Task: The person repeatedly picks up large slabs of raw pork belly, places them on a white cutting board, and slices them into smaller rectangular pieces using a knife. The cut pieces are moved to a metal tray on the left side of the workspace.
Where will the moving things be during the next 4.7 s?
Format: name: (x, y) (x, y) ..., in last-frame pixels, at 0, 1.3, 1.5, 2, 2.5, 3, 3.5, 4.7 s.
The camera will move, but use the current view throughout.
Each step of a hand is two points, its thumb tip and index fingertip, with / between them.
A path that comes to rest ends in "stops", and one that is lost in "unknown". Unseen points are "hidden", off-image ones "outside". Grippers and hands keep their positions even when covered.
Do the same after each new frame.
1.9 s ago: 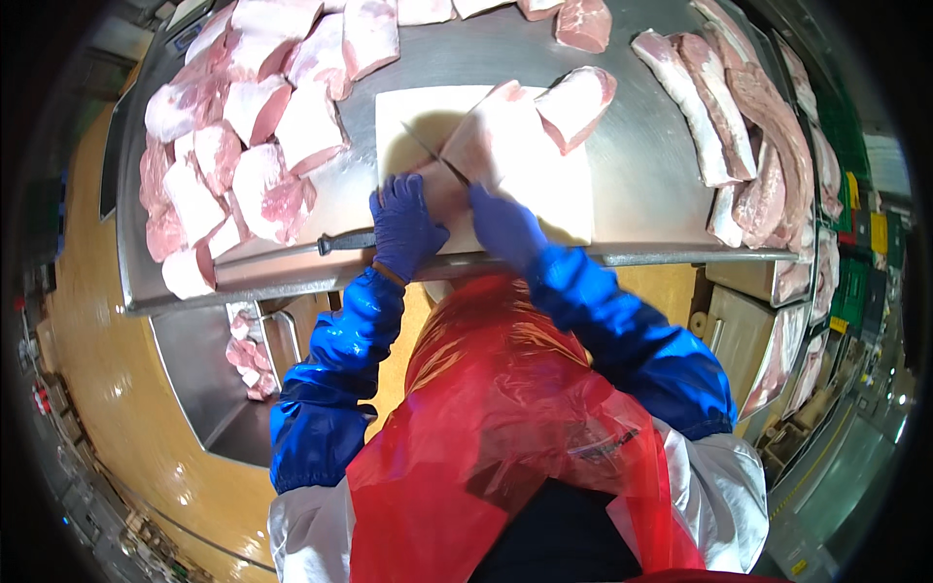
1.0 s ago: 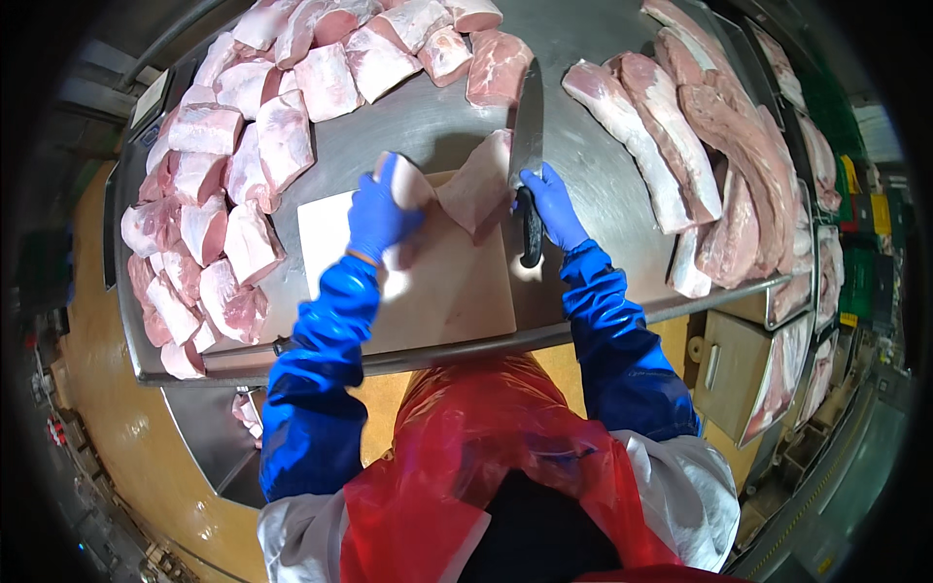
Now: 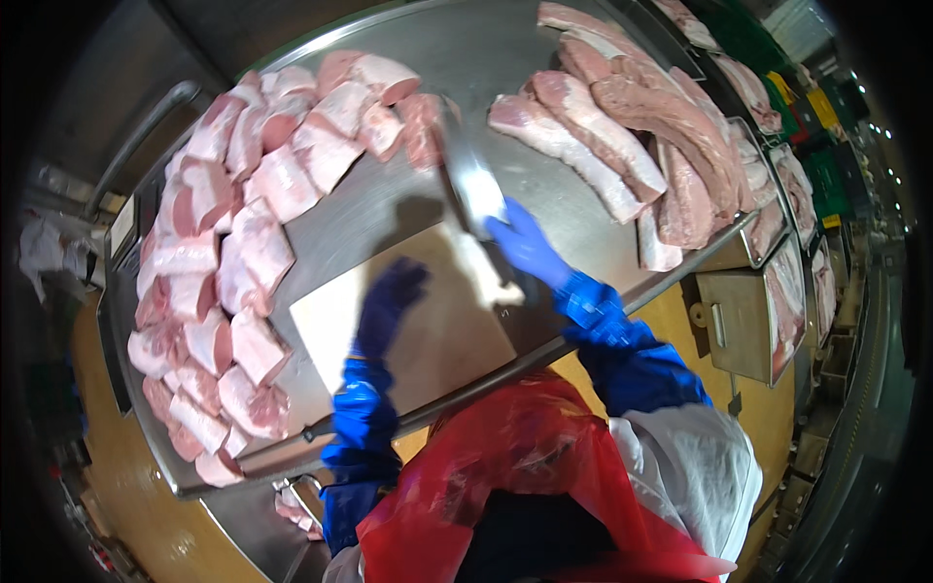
large black-handled knife: (478, 197) (409, 226) (453, 282) (408, 318) (500, 358) (401, 185) (453, 201) (543, 204)
white cutting board: (405, 321) (405, 321) (405, 321) (405, 321) (405, 321) (405, 321) (405, 321) (391, 334)
long fat-topped pork slab: (598, 131) (383, 311) (393, 305) (401, 298) (436, 266) (376, 244) (193, 290) (193, 290)
rounded pork piece: hidden hidden hidden (354, 346) (338, 282) (230, 262) stops
long pink pork slab: (671, 131) (671, 131) (671, 131) (671, 131) (671, 131) (671, 131) (671, 131) (528, 232)
left hand: (391, 266)/(406, 253) (444, 326)/(447, 314) (390, 359)/(361, 338) (385, 352)/(364, 329) (347, 274)/(329, 253) (349, 264)/(346, 240) (335, 342)/(345, 324) (349, 355)/(300, 348)
right hand: (487, 216)/(485, 202) (426, 233)/(427, 229) (474, 302)/(479, 296) (437, 350)/(431, 334) (530, 393)/(532, 384) (410, 222)/(401, 209) (470, 229)/(462, 212) (552, 232)/(545, 231)

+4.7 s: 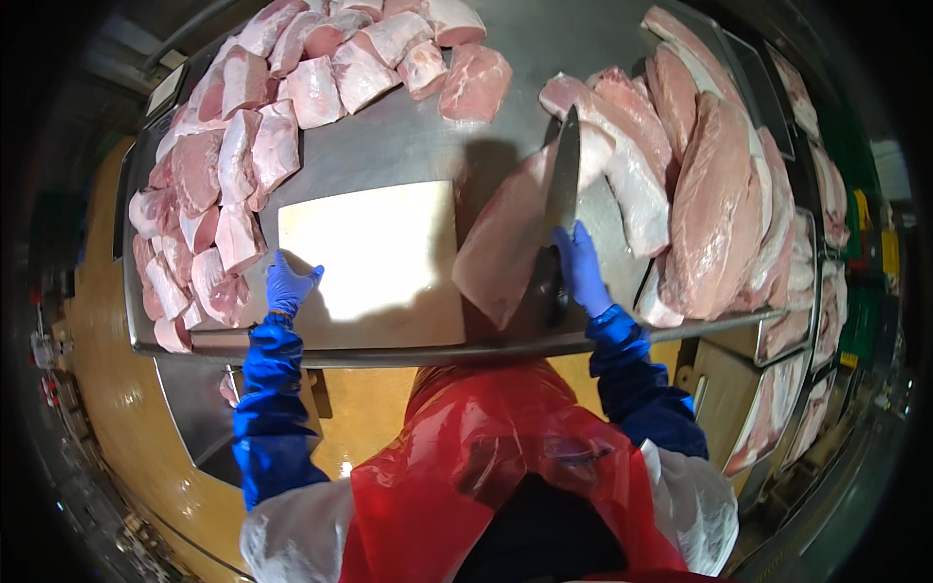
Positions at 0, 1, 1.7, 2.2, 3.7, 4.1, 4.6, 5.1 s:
large black-handled knife: (561, 197) (469, 140) (484, 232) (455, 249) (420, 336) (476, 296) (544, 217) (510, 118)
white cutting board: (372, 265) (425, 260) stops
long pink pork slab: (525, 219) (489, 253) (419, 247) (428, 250) (401, 268) (401, 268) (417, 221) (429, 168)
fat-topped pork piece: hidden hidden hidden (476, 211) (476, 211) (476, 211) (476, 211) (466, 148)
small pork end piece: hidden hidden hidden hidden (335, 274) (224, 319) hidden hidden
left hand: (320, 271)/(280, 249) (447, 240)/(441, 270) (394, 278)/(386, 225) (424, 286)/(404, 237) (346, 289)/(334, 255) (212, 337)/(220, 328) (414, 244)/(404, 201) (426, 161)/(436, 154)
right hand: (557, 229)/(553, 226) (482, 176)/(469, 173) (478, 260)/(489, 253) (479, 295)/(483, 287) (450, 386)/(451, 370) (471, 332)/(477, 337) (537, 244)/(536, 240) (513, 140)/(506, 136)

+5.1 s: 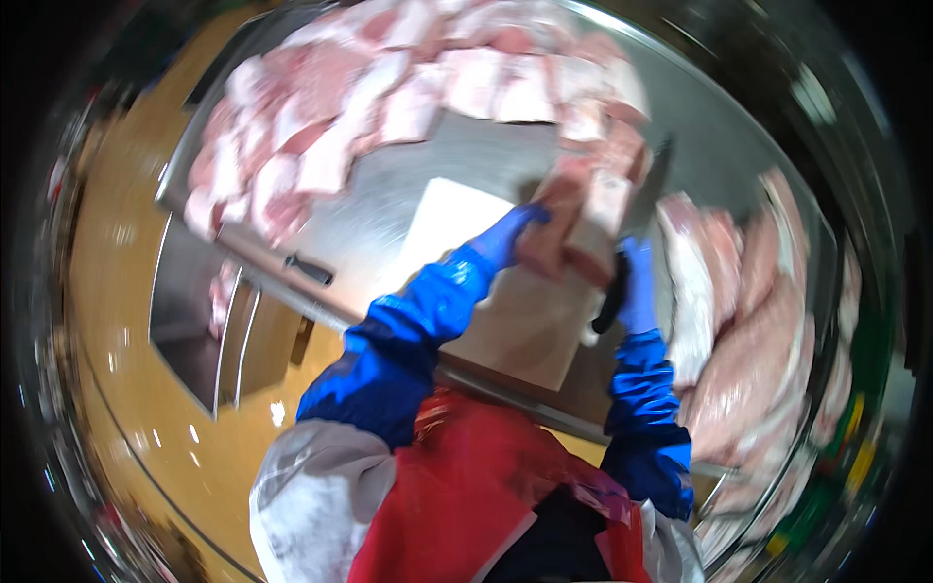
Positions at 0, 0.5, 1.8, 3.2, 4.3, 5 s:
large black-handled knife: (639, 219) (521, 178) (521, 284) (601, 338) (580, 310) (555, 355)
black-handled honing steel: (292, 261) (292, 261) (292, 261) (326, 278) (430, 436) (562, 394)
steel tub cart: (201, 313) (201, 313) (240, 336) (307, 430) stops
left hand: (549, 210)/(558, 207) (257, 295)/(253, 293) (323, 373)/(322, 374) (337, 266)/(339, 267) (480, 334)/(479, 302) (601, 287)/(579, 293)
right hand: (631, 239)/(625, 231) (529, 199)/(525, 207) (525, 316)/(525, 323) (582, 364)/(578, 385) (575, 343)/(565, 369) (574, 371)/(561, 404)

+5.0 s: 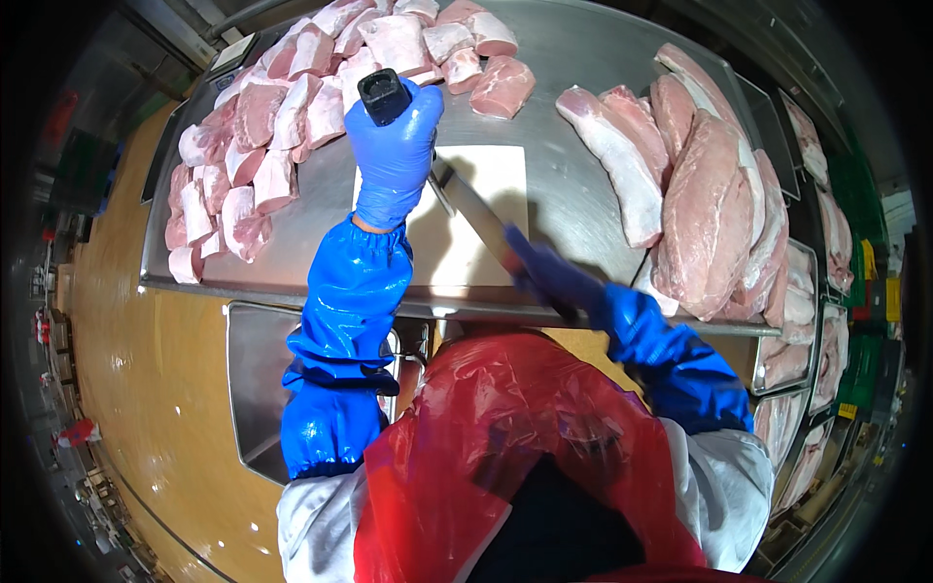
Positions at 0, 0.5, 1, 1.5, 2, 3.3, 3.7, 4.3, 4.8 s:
large black-handled knife: (488, 226) (442, 208) (471, 206) (546, 240) (525, 259) (484, 195) (476, 194) (470, 201) (470, 201)
black-handled honing steel: (408, 138) (442, 131) (391, 177) (347, 155) (326, 148) (382, 188) (333, 225) (318, 223) (318, 223)
left hand: (432, 97)/(424, 112) (485, 114)/(471, 119) (452, 164)/(439, 170) (389, 149)/(374, 157) (363, 161)/(357, 186) (447, 222)/(445, 214) (421, 198)/(414, 182) (440, 177)/(438, 168) (359, 93)/(374, 94)
right hand: (508, 228)/(522, 277) (486, 226)/(516, 223) (495, 211)/(519, 252) (545, 250)/(568, 257) (538, 260)/(544, 266) (508, 222)/(532, 236) (497, 218)/(518, 209) (410, 240)/(417, 234) (391, 229)/(391, 209)

